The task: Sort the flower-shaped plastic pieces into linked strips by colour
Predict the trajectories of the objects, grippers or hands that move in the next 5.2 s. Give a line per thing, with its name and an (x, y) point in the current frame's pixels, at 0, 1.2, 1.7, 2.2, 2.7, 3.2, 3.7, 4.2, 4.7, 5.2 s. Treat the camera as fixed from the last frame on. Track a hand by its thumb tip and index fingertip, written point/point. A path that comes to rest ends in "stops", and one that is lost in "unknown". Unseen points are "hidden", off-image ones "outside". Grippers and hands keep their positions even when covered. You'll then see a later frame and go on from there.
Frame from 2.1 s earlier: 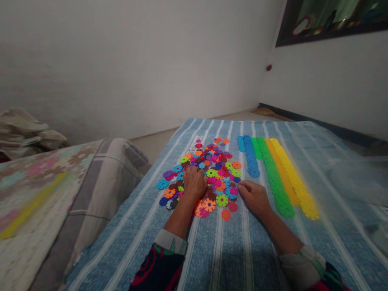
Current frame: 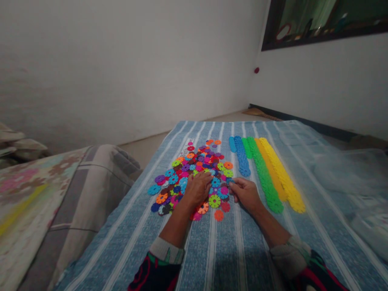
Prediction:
blue flower-shaped plastic piece: (229, 182) (231, 181) (231, 181) (230, 181) (247, 169) (244, 171) stops
left hand: (209, 184)/(214, 180) (213, 197)/(214, 185) (202, 188)/(205, 180) (196, 182)/(199, 180) (201, 182)/(203, 180) (200, 180)/(202, 181) (198, 181)/(200, 183) (196, 181)/(198, 183) (196, 183)/(198, 185) (195, 183)/(197, 187)
right hand: (229, 183)/(229, 188) (229, 183)/(230, 188) (229, 183)/(231, 189) (229, 182)/(231, 189) (247, 169)/(244, 172) (246, 170)/(242, 170) (236, 148)/(234, 148) (236, 148)/(234, 148) (227, 180)/(224, 184) (232, 189)/(229, 192)

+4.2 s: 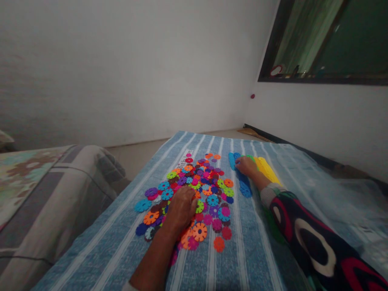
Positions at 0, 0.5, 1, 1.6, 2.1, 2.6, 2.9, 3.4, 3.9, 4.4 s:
left hand: (195, 199)/(197, 200) (195, 200)/(196, 203) (194, 201)/(195, 205) (203, 208)/(203, 209) (200, 206)/(200, 210) (220, 198)/(223, 194) (218, 203)/(220, 195) (208, 209)/(209, 201) (206, 203)/(207, 200) (204, 203)/(202, 207)
right hand: (238, 166)/(235, 165) (229, 200)/(225, 205) (236, 211)/(231, 215) (236, 212)/(231, 215) (236, 211)/(232, 217) (236, 210)/(231, 215) stops

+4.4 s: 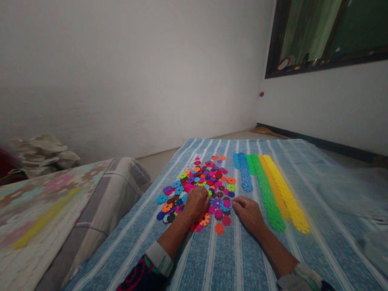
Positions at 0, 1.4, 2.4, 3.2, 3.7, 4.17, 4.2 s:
left hand: (209, 197)/(208, 200) (225, 188)/(224, 184) (220, 197)/(217, 192) (199, 174)/(200, 171) (206, 170)/(207, 168) (227, 181)/(231, 178) (228, 181)/(232, 178)

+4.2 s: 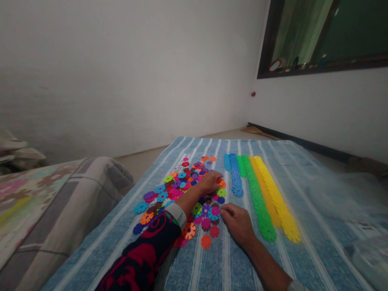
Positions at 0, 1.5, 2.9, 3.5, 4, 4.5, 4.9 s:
orange flower-shaped plastic piece: (213, 159) (213, 159) hidden (220, 154) stops
left hand: (218, 186)/(222, 182) (209, 162)/(209, 161) unknown

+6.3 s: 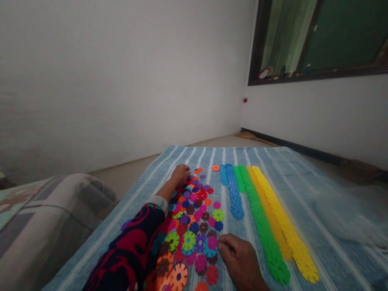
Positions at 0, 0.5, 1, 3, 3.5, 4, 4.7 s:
left hand: (188, 173)/(190, 174) (182, 181)/(183, 181) (189, 189)/(189, 188) (183, 179)/(180, 179) (209, 169)/(211, 167) (215, 162)/(211, 161) (212, 170)/(211, 166)

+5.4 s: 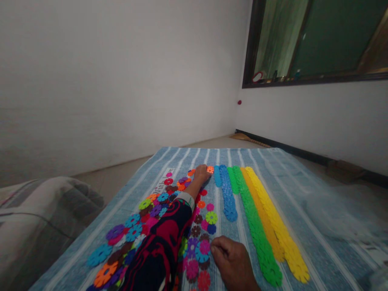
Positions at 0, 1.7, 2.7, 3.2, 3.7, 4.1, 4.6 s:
orange flower-shaped plastic piece: hidden (178, 175) (208, 172) (209, 172) (210, 176) stops
left hand: (209, 175)/(208, 172) (180, 172)/(179, 171) (204, 172)/(205, 170) (205, 175)/(206, 173) (180, 181)/(183, 182) (170, 199)/(173, 199) (167, 216)/(172, 218)

